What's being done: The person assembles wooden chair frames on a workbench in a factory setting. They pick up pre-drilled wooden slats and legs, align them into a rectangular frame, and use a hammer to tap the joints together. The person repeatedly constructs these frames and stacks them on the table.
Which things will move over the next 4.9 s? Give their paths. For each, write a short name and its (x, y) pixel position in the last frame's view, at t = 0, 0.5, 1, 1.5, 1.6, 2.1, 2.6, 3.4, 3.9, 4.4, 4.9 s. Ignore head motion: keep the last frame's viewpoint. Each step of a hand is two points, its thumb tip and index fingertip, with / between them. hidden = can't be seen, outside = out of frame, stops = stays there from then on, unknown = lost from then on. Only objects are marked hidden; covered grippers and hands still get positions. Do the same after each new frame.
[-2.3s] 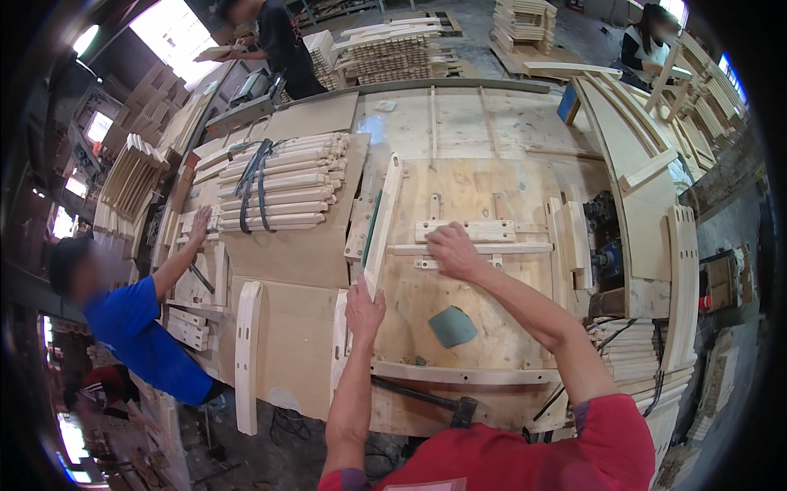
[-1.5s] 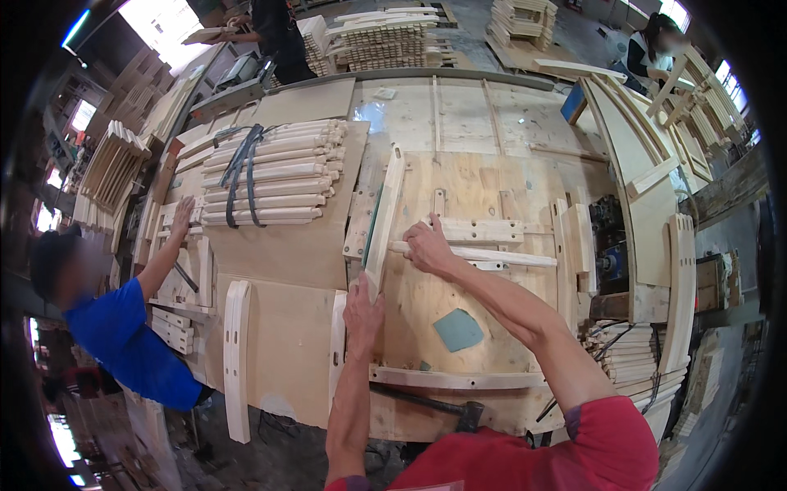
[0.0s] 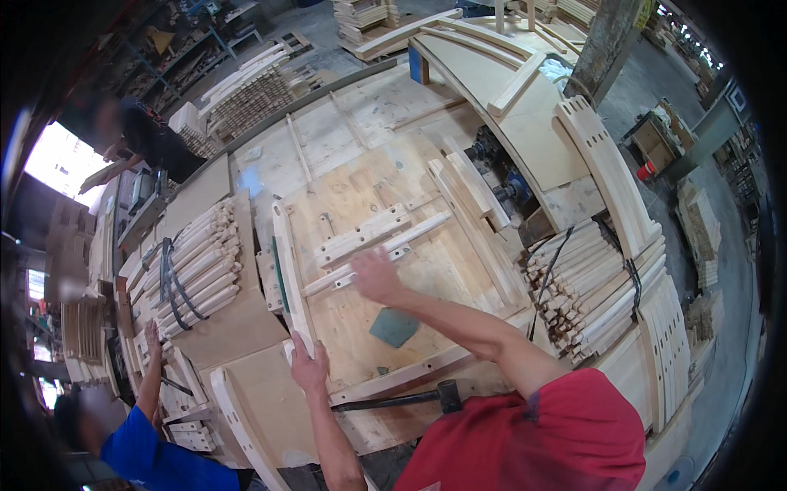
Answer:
left hand: (320, 343)/(292, 328) (320, 342)/(294, 327) (322, 345)/(297, 329) (320, 346)/(295, 330) (320, 347)/(295, 332) (326, 338)/(302, 324) (404, 259)/(387, 241) (424, 247)/(412, 223) (443, 229)/(438, 219) (411, 245)/(389, 222) (322, 328)/(293, 324)
right hand: (350, 280)/(349, 260) (373, 265)/(375, 250) (432, 255)/(443, 228) (485, 269)/(492, 241) (485, 272)/(493, 243) (477, 273)/(487, 245) (479, 279)/(490, 250) (477, 280)/(488, 248) (480, 282)/(492, 250) (482, 282)/(493, 253) (484, 277)/(493, 246)

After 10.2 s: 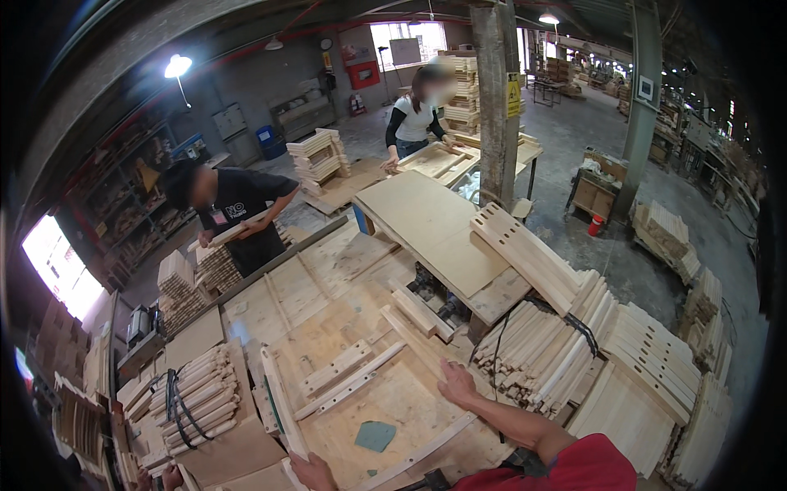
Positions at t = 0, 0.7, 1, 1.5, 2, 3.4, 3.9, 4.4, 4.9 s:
left hand: (309, 455)/(287, 452) (308, 456)/(287, 452) (309, 455)/(289, 452) (309, 456)/(289, 452) (310, 456)/(289, 453) (319, 448)/(313, 447) (333, 442)/(322, 437) (344, 443)/(330, 433) (342, 446)/(329, 435)

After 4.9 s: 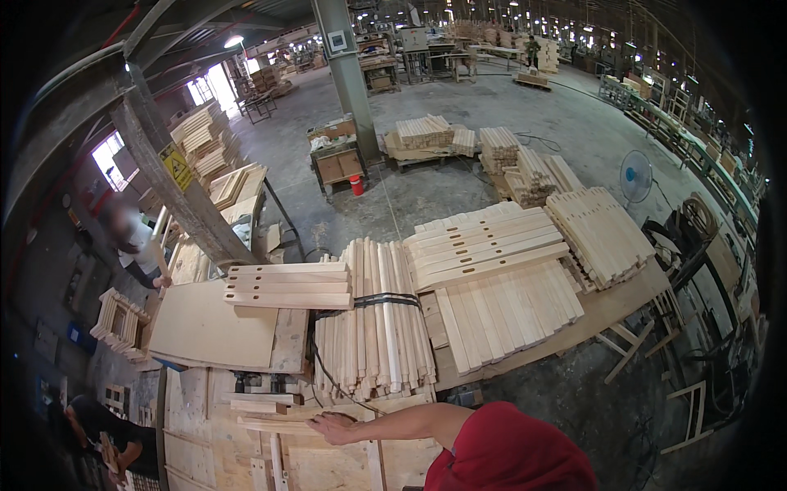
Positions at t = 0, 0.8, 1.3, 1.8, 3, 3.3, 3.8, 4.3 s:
right hand: (325, 431)/(302, 420) (325, 433)/(303, 419) (327, 434)/(307, 421) (333, 434)/(313, 416) (332, 431)/(312, 412) (332, 430)/(312, 412) (331, 427)/(309, 408) (331, 421)/(306, 402)

